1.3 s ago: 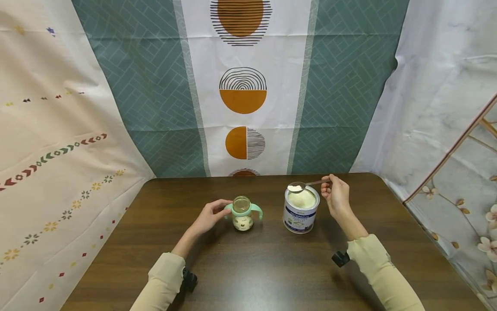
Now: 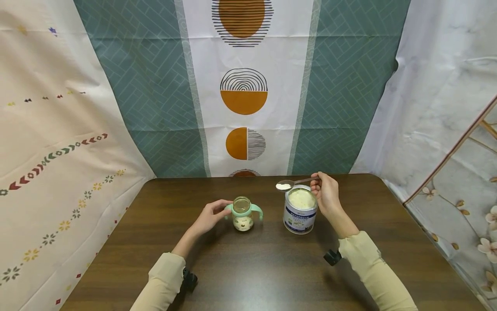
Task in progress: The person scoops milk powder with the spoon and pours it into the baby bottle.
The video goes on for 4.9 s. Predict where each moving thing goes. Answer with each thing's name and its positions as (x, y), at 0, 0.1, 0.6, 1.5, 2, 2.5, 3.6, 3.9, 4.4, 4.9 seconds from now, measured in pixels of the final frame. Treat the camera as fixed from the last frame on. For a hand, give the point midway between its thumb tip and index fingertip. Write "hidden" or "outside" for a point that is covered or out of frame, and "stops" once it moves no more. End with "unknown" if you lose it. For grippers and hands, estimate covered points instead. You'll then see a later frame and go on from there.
translucent brown spoon: (294, 183) (292, 183) (285, 184) (274, 187) (270, 187) (263, 189) (255, 192) (252, 193) (250, 196) (248, 198)
right hand: (314, 175) (313, 175) (304, 175) (293, 176) (288, 176) (281, 179) (271, 180) (267, 181) (260, 184) (253, 193)

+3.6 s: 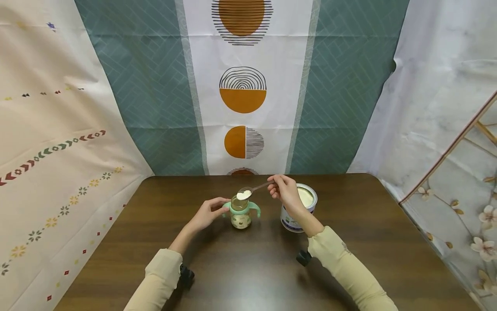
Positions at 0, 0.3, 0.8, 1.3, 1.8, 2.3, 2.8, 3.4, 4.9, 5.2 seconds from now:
translucent brown spoon: (253, 190) (250, 191) (248, 194) (246, 196) (245, 198) (246, 196) (248, 194) (260, 184) (296, 182) (300, 185)
right hand: (270, 179) (265, 180) (258, 183) (251, 191) (249, 198) (252, 195) (259, 187) (278, 176) (315, 173) (318, 175)

